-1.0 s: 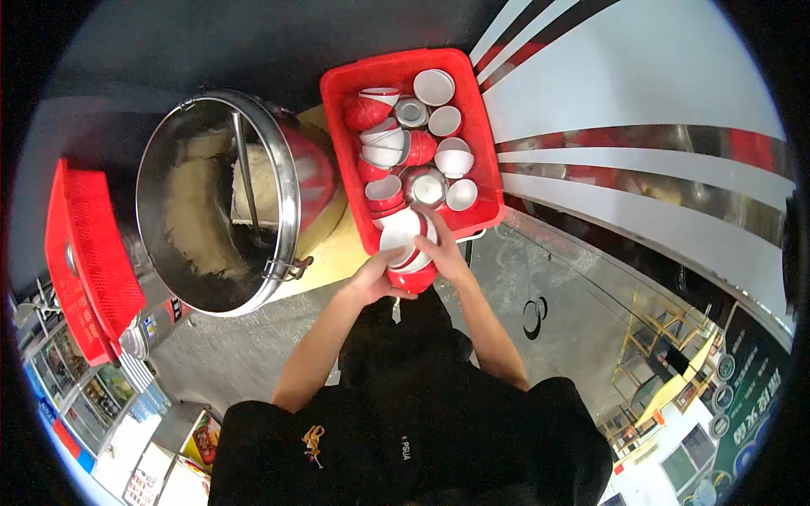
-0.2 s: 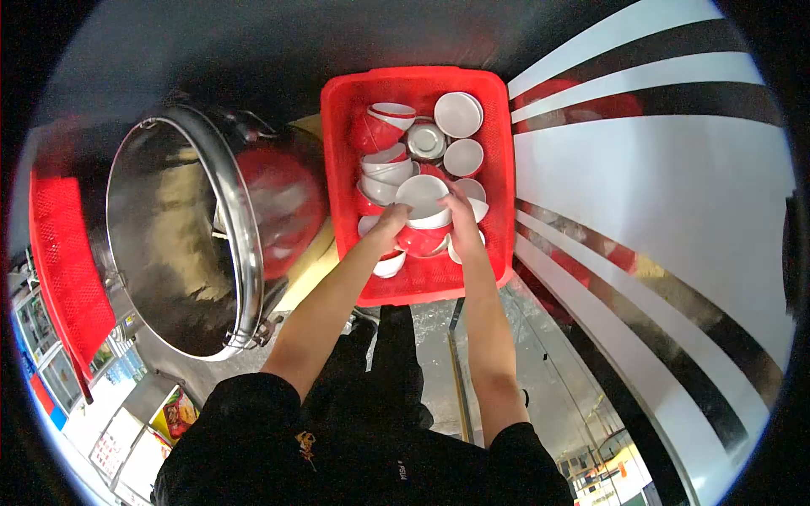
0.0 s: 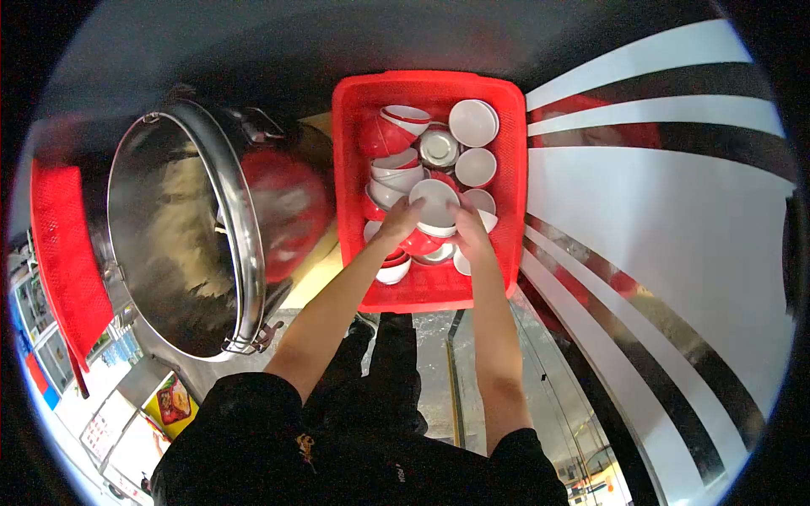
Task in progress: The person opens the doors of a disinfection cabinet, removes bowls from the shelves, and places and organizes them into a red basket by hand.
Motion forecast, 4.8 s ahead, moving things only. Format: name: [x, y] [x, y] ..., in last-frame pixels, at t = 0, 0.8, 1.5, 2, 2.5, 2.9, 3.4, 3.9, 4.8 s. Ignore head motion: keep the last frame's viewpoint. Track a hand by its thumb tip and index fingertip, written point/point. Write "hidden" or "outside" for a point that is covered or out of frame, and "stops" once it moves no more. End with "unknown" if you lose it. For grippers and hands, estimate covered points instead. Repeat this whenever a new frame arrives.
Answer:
stack of red and white bowls: [433, 207] [462, 184] [460, 117] stops
red bowl with white interior: [424, 239] [415, 225] [404, 288] [397, 290] [392, 277] [422, 270] [472, 164] [471, 171] [471, 179]
left hand: [426, 200]/[418, 198] [432, 235]/[410, 206] [412, 310]/[401, 266] [409, 312]/[395, 270] [412, 300]/[387, 256] [432, 305]/[392, 234] [333, 378]/[316, 352] [306, 398]/[307, 397] [250, 410]/[253, 412]
right hand: [446, 202]/[446, 193] [478, 184]/[490, 171] [472, 124]/[483, 99] [470, 118]/[472, 95] [415, 205]/[436, 190] [428, 271]/[431, 255] [481, 160]/[493, 148] [474, 164]/[486, 151] [420, 260]/[436, 253]

